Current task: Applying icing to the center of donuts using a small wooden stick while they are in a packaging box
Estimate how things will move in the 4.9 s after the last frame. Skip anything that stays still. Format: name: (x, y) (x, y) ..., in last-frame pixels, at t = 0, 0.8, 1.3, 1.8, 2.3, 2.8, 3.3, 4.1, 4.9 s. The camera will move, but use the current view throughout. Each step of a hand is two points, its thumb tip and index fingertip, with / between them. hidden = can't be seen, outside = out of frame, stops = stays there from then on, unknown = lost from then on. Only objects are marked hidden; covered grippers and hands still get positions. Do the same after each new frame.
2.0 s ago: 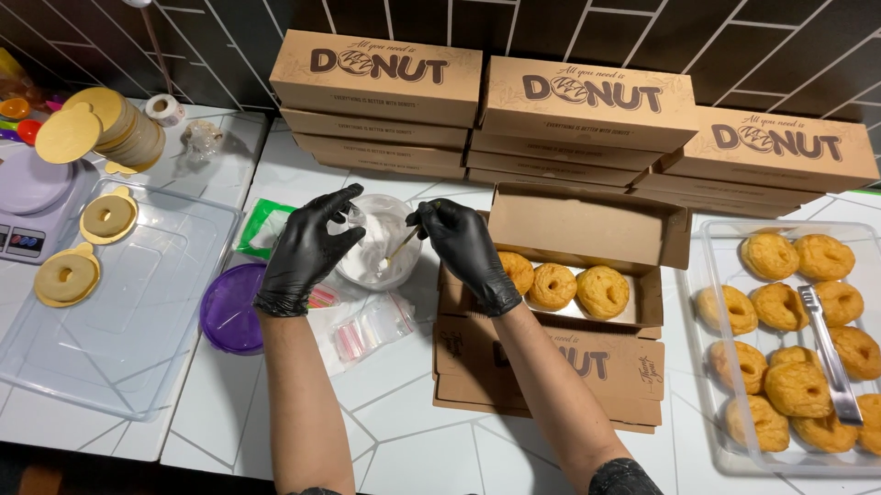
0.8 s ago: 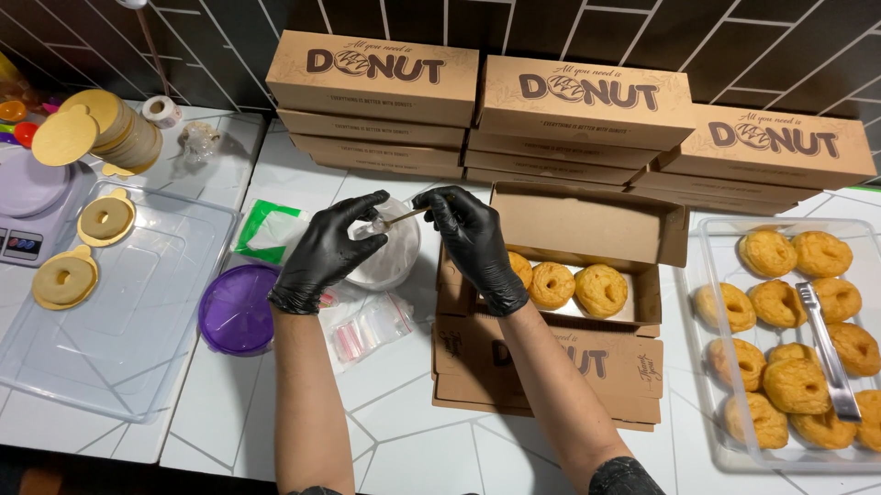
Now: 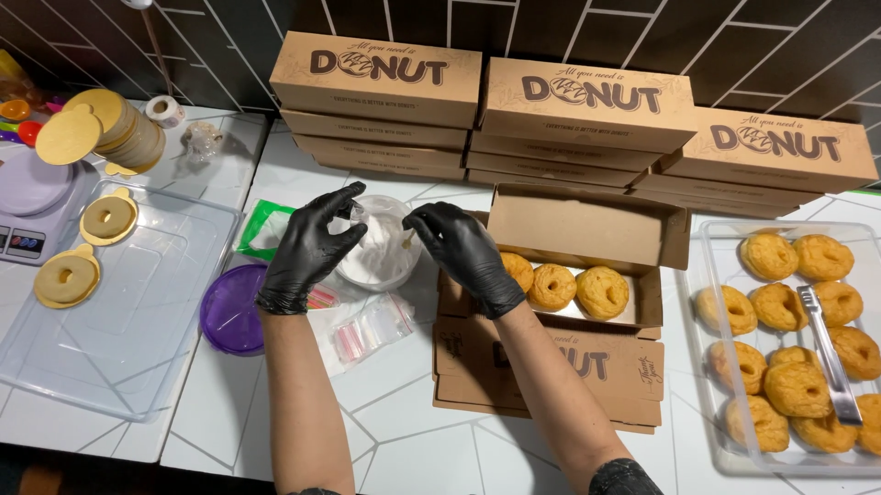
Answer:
small gold spoon: (410, 235) (409, 231) (420, 212) (406, 222) (401, 215) (401, 261) (398, 254) (418, 213) (409, 218)
small clear plastic bag: (354, 216) (351, 216) (376, 229) (380, 223) (377, 222) (352, 215) (351, 214) (375, 233) (377, 228)
left hand: (363, 230)/(364, 186) (361, 232)/(362, 186) (385, 245)/(394, 203) (384, 240)/(395, 196) (379, 240)/(389, 195) (362, 230)/(365, 185) (362, 231)/(364, 183) (388, 245)/(399, 201) (380, 245)/(391, 201)
right hand: (411, 216)/(411, 223) (437, 195)/(425, 213) (457, 180)/(442, 193) (416, 204)/(408, 210) (425, 203)/(417, 207) (393, 245)/(402, 254) (411, 220)/(404, 235) (455, 186)/(441, 198) (427, 198)/(420, 201)

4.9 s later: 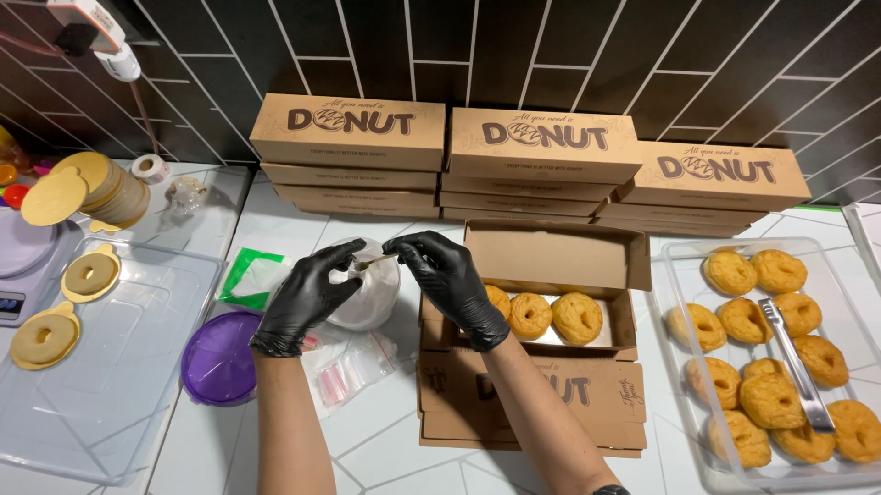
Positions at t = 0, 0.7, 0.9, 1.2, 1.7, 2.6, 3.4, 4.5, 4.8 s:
small gold spoon: (381, 257) (395, 276) (394, 280) (394, 280) (384, 291) (389, 250) (394, 242) (389, 241) (384, 243)
small clear plastic bag: (354, 268) (345, 263) (341, 267) (341, 260) (343, 257) (354, 270) (360, 254) stops
left hand: (358, 285)/(366, 242) (354, 279)/(361, 237) (350, 284)/(356, 241) (351, 276)/(356, 235) (355, 274)/(358, 232) (365, 280)/(373, 240) (382, 261)/(380, 226) (380, 260)/(378, 234) (373, 258)/(371, 235)
right hand: (398, 238)/(391, 241) (392, 259)/(393, 264) (393, 265)/(395, 269) (391, 263)/(399, 272) (385, 265)/(387, 278) (424, 222)/(410, 226) (423, 223)/(403, 228) (424, 229)/(407, 232) (419, 232)/(403, 235)

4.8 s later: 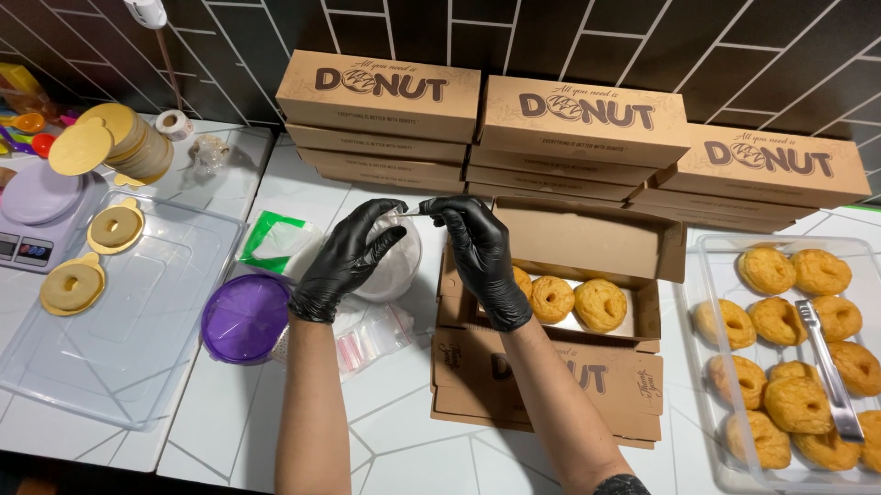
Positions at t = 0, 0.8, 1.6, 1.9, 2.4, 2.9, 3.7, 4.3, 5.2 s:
small gold spoon: (412, 214) (418, 218) (425, 223) (420, 227) (426, 207) (401, 263) (414, 229) (391, 240) (393, 263)
small clear plastic bag: (387, 223) (388, 231) (399, 237) (395, 241) (365, 220) (342, 205) (355, 218) (374, 229) (379, 243)
left hand: (397, 231)/(396, 206) (404, 236)/(414, 210) (385, 245)/(403, 228) (399, 250)/(412, 229) (376, 232)/(375, 205) (352, 211)/(345, 183) (368, 234)/(362, 197) (379, 236)/(375, 195) (394, 254)/(380, 230)
right hand: (448, 206)/(431, 208) (449, 206)/(432, 207) (454, 204)/(434, 206) (449, 210)/(430, 213) (483, 195)/(460, 192) (396, 240)/(396, 242) (451, 194)/(432, 209) (398, 231)/(391, 222) (392, 234)/(391, 231)

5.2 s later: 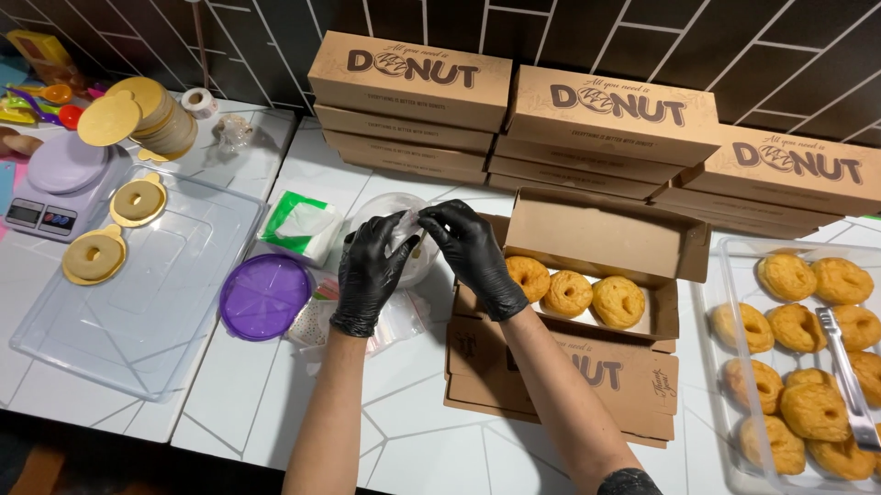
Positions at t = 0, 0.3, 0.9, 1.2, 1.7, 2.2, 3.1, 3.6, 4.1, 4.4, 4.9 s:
small gold spoon: (418, 246) (419, 244) (415, 250) (417, 246) (406, 261) (429, 225) (438, 210) (413, 226) (411, 226) (413, 227) (440, 203)
small clear plastic bag: (405, 227) (398, 230) (371, 230) (369, 234) (361, 226) (369, 227) (391, 231) (390, 233) (387, 233) (388, 233) (376, 226)
left hand: (418, 239)/(405, 214) (412, 239)/(395, 219) (392, 236)/(369, 213) (390, 248)/(371, 218) (363, 232)/(367, 211) (382, 232)/(372, 214) (405, 238)/(392, 214) (405, 242)/(393, 222) (402, 239)/(392, 225) (401, 239)/(391, 226) (390, 231)/(382, 221)
right hand: (419, 218)/(418, 214) (415, 221)/(412, 216) (419, 225)/(416, 217) (425, 221)/(421, 214) (415, 245)/(408, 243) (459, 205)/(445, 209) (478, 190)/(466, 194) (435, 212)/(420, 214) (435, 214)/(419, 218) (435, 212)/(420, 213) (494, 180)/(469, 186)

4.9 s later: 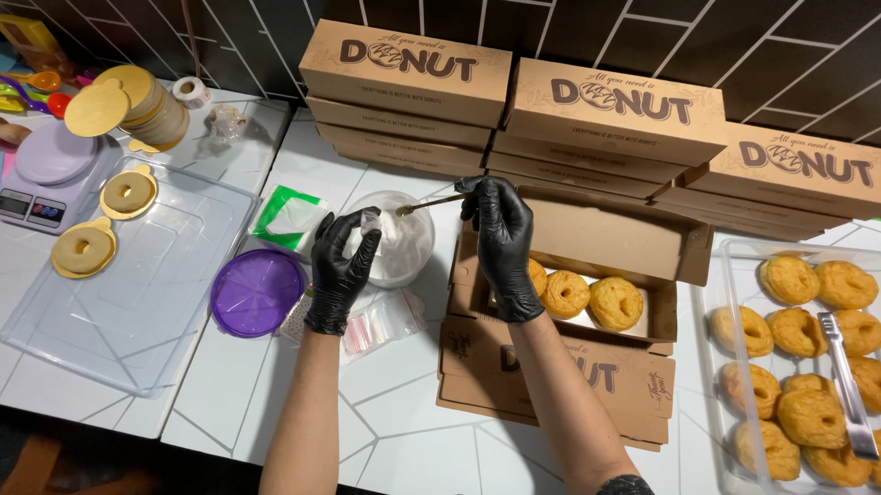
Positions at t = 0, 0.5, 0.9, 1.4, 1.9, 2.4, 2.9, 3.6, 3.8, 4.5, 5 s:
small gold spoon: (432, 202) (412, 249) (412, 253) (440, 214) (431, 212) (412, 222) (403, 230) (403, 233) (402, 232) (416, 219) (428, 219)
small clear plastic bag: (368, 224) (360, 222) (363, 222) (372, 228) (387, 233) (384, 238) (383, 237) (386, 234) (385, 235) (388, 231) (390, 228)
left hand: (381, 229)/(373, 218) (373, 225)/(367, 213) (376, 227)/(370, 215) (387, 231)/(375, 216) (401, 242)/(388, 223) (400, 242)/(390, 225) (399, 242)/(387, 225) (402, 241)/(388, 227) stops
right hand: (488, 179)/(462, 186) (416, 221)/(413, 232) (423, 214)/(415, 228) (481, 178)/(461, 193) (474, 177)/(457, 193) (435, 202)/(421, 208) (434, 211)/(421, 218) (427, 217)/(414, 220) (421, 224)/(409, 226) (443, 209)/(428, 213) (454, 200)/(443, 206)

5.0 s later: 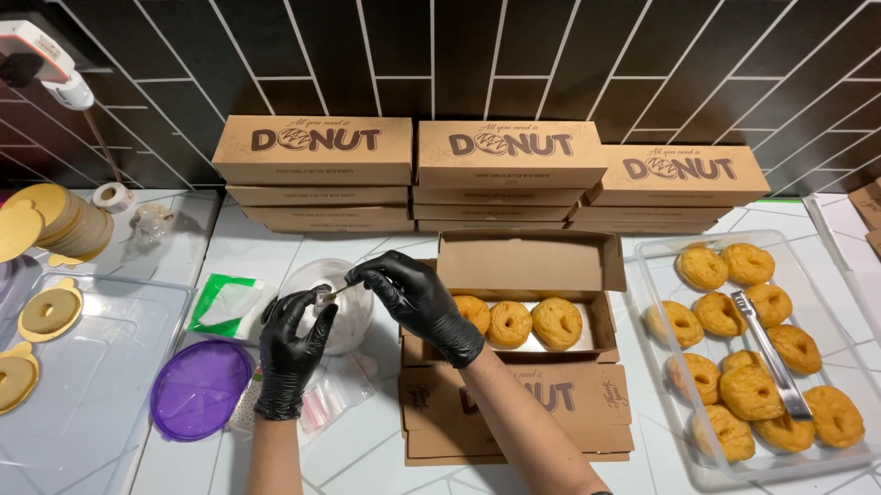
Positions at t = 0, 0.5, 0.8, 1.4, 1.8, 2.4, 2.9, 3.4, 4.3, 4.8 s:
small gold spoon: (341, 289) (356, 284) (346, 320) (347, 310) (341, 327) (356, 272) (325, 291) (327, 308) (354, 277) (343, 280)
small clear plastic bag: (321, 300) (294, 305) (281, 301) (276, 298) (281, 299) (307, 302) (311, 304) (279, 299) (294, 302) (314, 303)
left hand: (337, 305)/(321, 296) (307, 305)/(298, 299) (289, 302)/(285, 294) (284, 297)/(285, 287) (289, 298)/(287, 287) (325, 303)/(310, 288) (330, 306)/(316, 288) (289, 300)/(283, 287) (310, 303)/(299, 286) (329, 307)/(316, 286)
right hand: (363, 267)/(355, 274) (371, 253)/(363, 264) (342, 293)/(343, 302) (359, 271)/(353, 285) (343, 300)/(338, 311) (392, 240)/(379, 255) (348, 273)/(342, 278) (334, 293)/(336, 296) (387, 244)/(375, 258) (372, 248)/(361, 262)

